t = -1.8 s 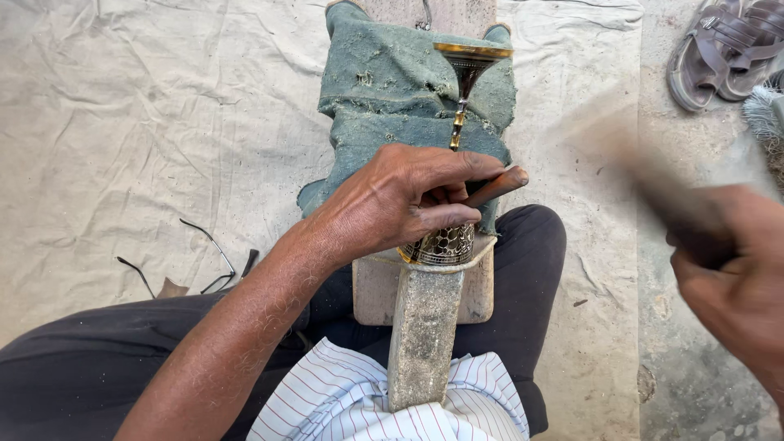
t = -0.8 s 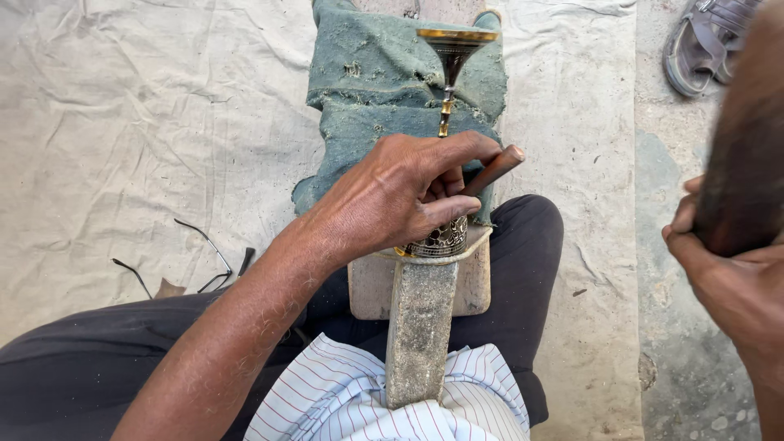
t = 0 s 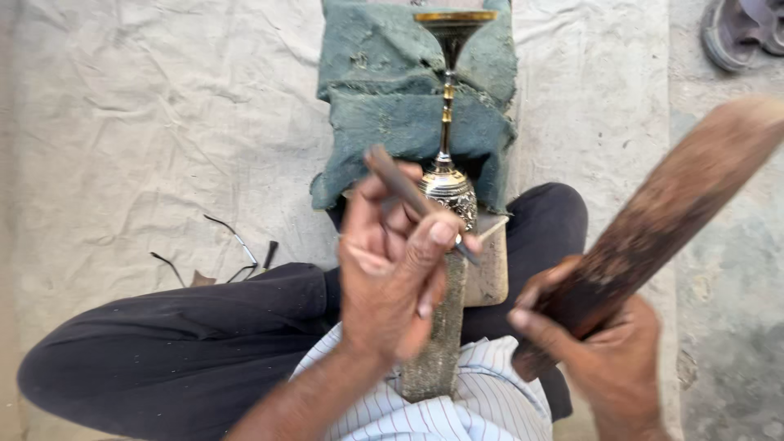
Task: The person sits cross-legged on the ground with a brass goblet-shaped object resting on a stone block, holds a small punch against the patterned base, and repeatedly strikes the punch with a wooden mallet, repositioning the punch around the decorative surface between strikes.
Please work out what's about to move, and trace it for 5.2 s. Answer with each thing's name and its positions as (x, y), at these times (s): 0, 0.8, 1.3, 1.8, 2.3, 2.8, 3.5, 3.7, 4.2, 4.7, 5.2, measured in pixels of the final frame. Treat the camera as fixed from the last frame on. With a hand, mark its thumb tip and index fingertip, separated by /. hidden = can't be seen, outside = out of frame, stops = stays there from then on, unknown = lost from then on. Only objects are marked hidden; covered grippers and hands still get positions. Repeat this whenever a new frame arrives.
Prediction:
flat wooden mallet: (655, 227) (594, 269) (578, 270) (585, 263) (671, 121) (559, 145) (645, 223) (756, 202) (733, 196) (672, 184) (642, 226)
small metal punch: (419, 203) (433, 236) (433, 240) (424, 198) (425, 200) (436, 200) (430, 186) (455, 186) (480, 180) (497, 194) (499, 198)
left hand: (441, 207)/(417, 153) (444, 247)/(429, 213) (446, 249)/(427, 216) (439, 220)/(423, 174) (448, 215)/(419, 174) (456, 220)/(432, 183) (442, 209)/(435, 162) (460, 217)/(463, 166) (477, 214)/(487, 160) (486, 217)/(500, 166) (486, 225)/(505, 172)
right hand: (525, 316)/(550, 284) (468, 326)/(488, 307) (459, 332)/(480, 312) (556, 301)/(571, 244) (634, 234)/(666, 199) (693, 178)/(665, 112) (608, 287)/(626, 224) (655, 283)/(693, 189) (636, 291)/(664, 274) (643, 287)/(653, 256) (644, 292)/(682, 266)

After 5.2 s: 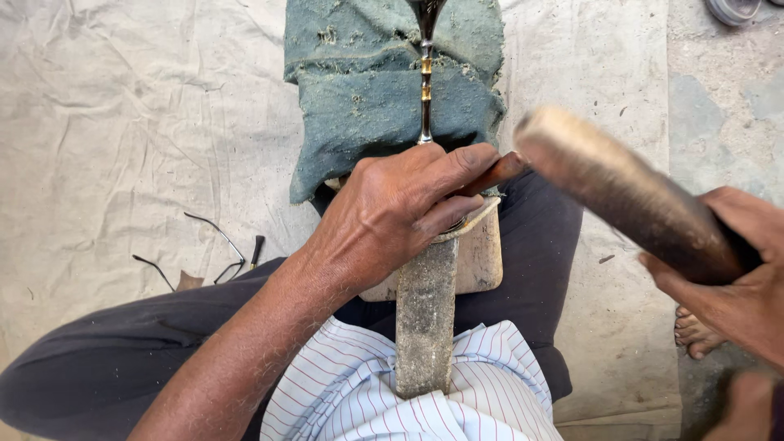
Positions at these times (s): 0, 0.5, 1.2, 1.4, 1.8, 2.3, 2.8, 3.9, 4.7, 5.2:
flat wooden mallet: (637, 198) (731, 170) (758, 247) (760, 240) (695, 227) (759, 264) (747, 250) (612, 188) (713, 184) (604, 223)
small metal punch: (486, 179) (493, 183) (504, 189) (508, 191) (507, 193) (511, 194) (515, 196) (493, 161) (496, 164) (491, 177)
left hand: (473, 208)/(491, 150) (479, 211)/(507, 154) (484, 222)/(540, 170) (474, 220)/(529, 174) (480, 224)/(538, 167) (486, 218)/(542, 165) (476, 220)/(537, 171) (478, 192)/(499, 136) (475, 198)/(504, 148) (475, 206)/(513, 150)
right hand: (640, 266)/(678, 237) (654, 259)/(682, 258) (654, 292)/(680, 286) (650, 293)/(677, 284) (656, 306)/(687, 287) (655, 298)/(683, 293) (630, 303)/(661, 293) (617, 260)/(662, 231) (622, 257)/(660, 247) (613, 280)/(648, 262)

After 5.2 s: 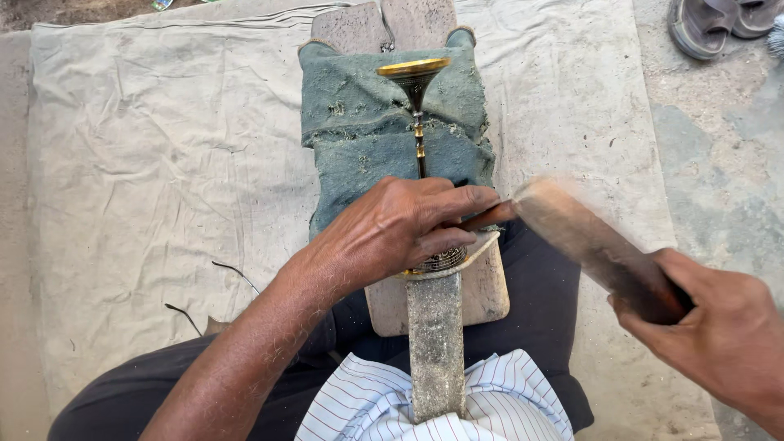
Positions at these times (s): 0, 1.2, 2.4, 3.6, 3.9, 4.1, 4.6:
flat wooden mallet: (600, 251) (648, 264) (717, 278) (621, 230) (653, 235) (632, 239) (708, 255)
small metal punch: (484, 218) (491, 225) (497, 229) (494, 208) (498, 213) (500, 215) (504, 219)
left hand: (473, 244)/(500, 194) (476, 247)/(506, 209) (476, 249)/(522, 204) (482, 234)/(506, 189) (481, 238)/(514, 199) (484, 239)/(518, 202) (484, 244)/(525, 203)
right hand: (616, 305)/(648, 286) (605, 319)/(640, 310) (605, 320)/(641, 307) (617, 279)/(627, 259) (613, 282)/(626, 269) (610, 281)/(621, 273) (612, 281)/(630, 269)

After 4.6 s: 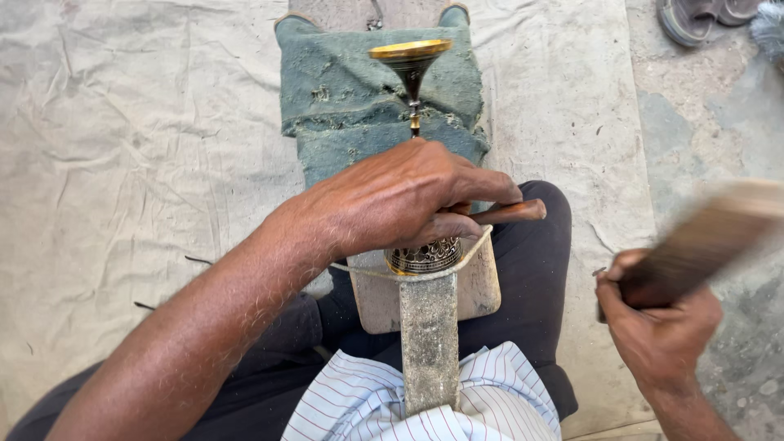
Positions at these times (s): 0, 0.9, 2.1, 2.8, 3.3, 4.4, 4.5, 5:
flat wooden mallet: (696, 247) (628, 255) (584, 252) (672, 161) (702, 154) (689, 191) (591, 198) (664, 182)
small metal punch: (500, 214) (502, 224) (502, 222) (465, 193) (470, 200) (488, 193) (485, 191) (482, 202)
left hand: (479, 240)/(522, 198) (482, 245)/(524, 214) (490, 241)/(535, 201) (457, 229)/(477, 180) (463, 229)/(482, 178) (477, 223)/(503, 170) (472, 224)/(497, 174) (473, 235)/(500, 183)
right hand: (601, 272)/(618, 261) (597, 290)/(612, 272) (570, 294)/(584, 281) (669, 230)/(681, 201) (649, 235)/(655, 204) (611, 232)/(621, 201) (619, 251)/(620, 225) (631, 233)/(637, 201)

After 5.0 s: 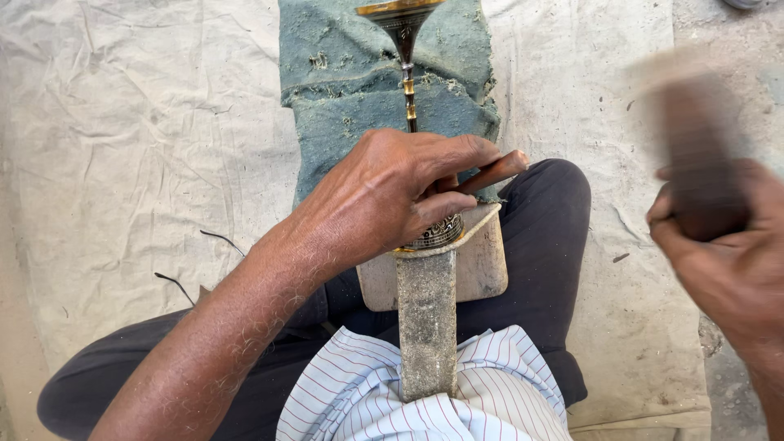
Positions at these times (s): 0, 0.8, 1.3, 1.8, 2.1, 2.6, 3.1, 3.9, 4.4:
flat wooden mallet: (696, 153) (743, 189) (596, 179) (534, 311) (534, 328) (534, 328) (531, 297) (634, 276) (602, 287)
small metal punch: (488, 175) (478, 181) (444, 189) (368, 255) (366, 256) (357, 245) (332, 240) (494, 199) (510, 212)
left hand: (477, 211)/(507, 153) (473, 217)/(491, 166) (454, 212)/(465, 162) (380, 261)/(375, 227) (382, 244)/(378, 221) (414, 244)/(399, 216) (348, 231)/(351, 202) (472, 223)/(505, 187) (499, 222)/(506, 200)
right hand: (656, 213)/(664, 178) (670, 189)/(688, 159) (635, 231)/(644, 194) (534, 290)/(539, 267) (472, 217)/(483, 176) (460, 203)/(436, 167) (517, 305)/(527, 243) (579, 315)/(601, 261) (556, 331)/(577, 307)

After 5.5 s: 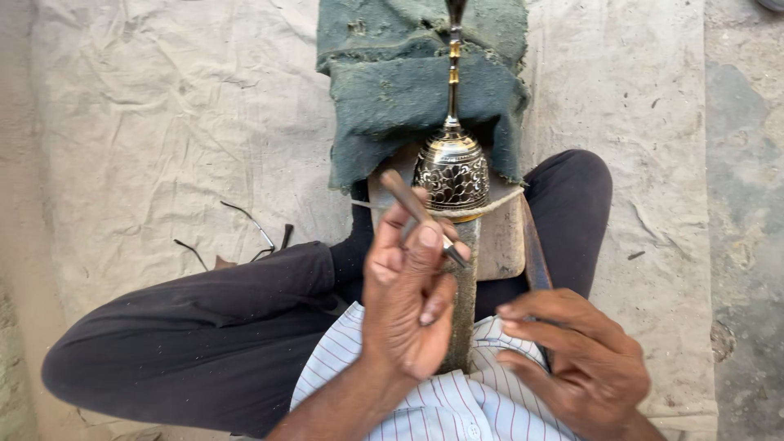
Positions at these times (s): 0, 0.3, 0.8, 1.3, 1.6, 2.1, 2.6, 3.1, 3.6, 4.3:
flat wooden mallet: (537, 263) (537, 263) (537, 263) (537, 263) (537, 263) (537, 263) (618, 273) (724, 139) (637, 138) (680, 96)
small metal punch: (424, 218) (438, 233) (447, 235) (447, 234) (448, 232) (477, 379) (453, 164) (480, 157) (478, 160) (472, 153)
left hand: (426, 231)/(422, 197) (433, 244)/(435, 213) (445, 244)/(445, 212) (446, 245)/(444, 212) (446, 246)/(444, 214) (483, 396)/(492, 361) (454, 198)/(453, 149) (471, 194)/(479, 130) (473, 195)/(476, 135) (471, 191)/(472, 127)
right hand: (493, 359)/(514, 320) (443, 351)/(469, 290) (456, 349)/(483, 303) (469, 328)/(482, 302) (481, 306)/(480, 291) (554, 285)/(547, 257) (605, 315)/(625, 266) (757, 219)/(783, 174) (770, 186)/(758, 158) outside/(766, 119)

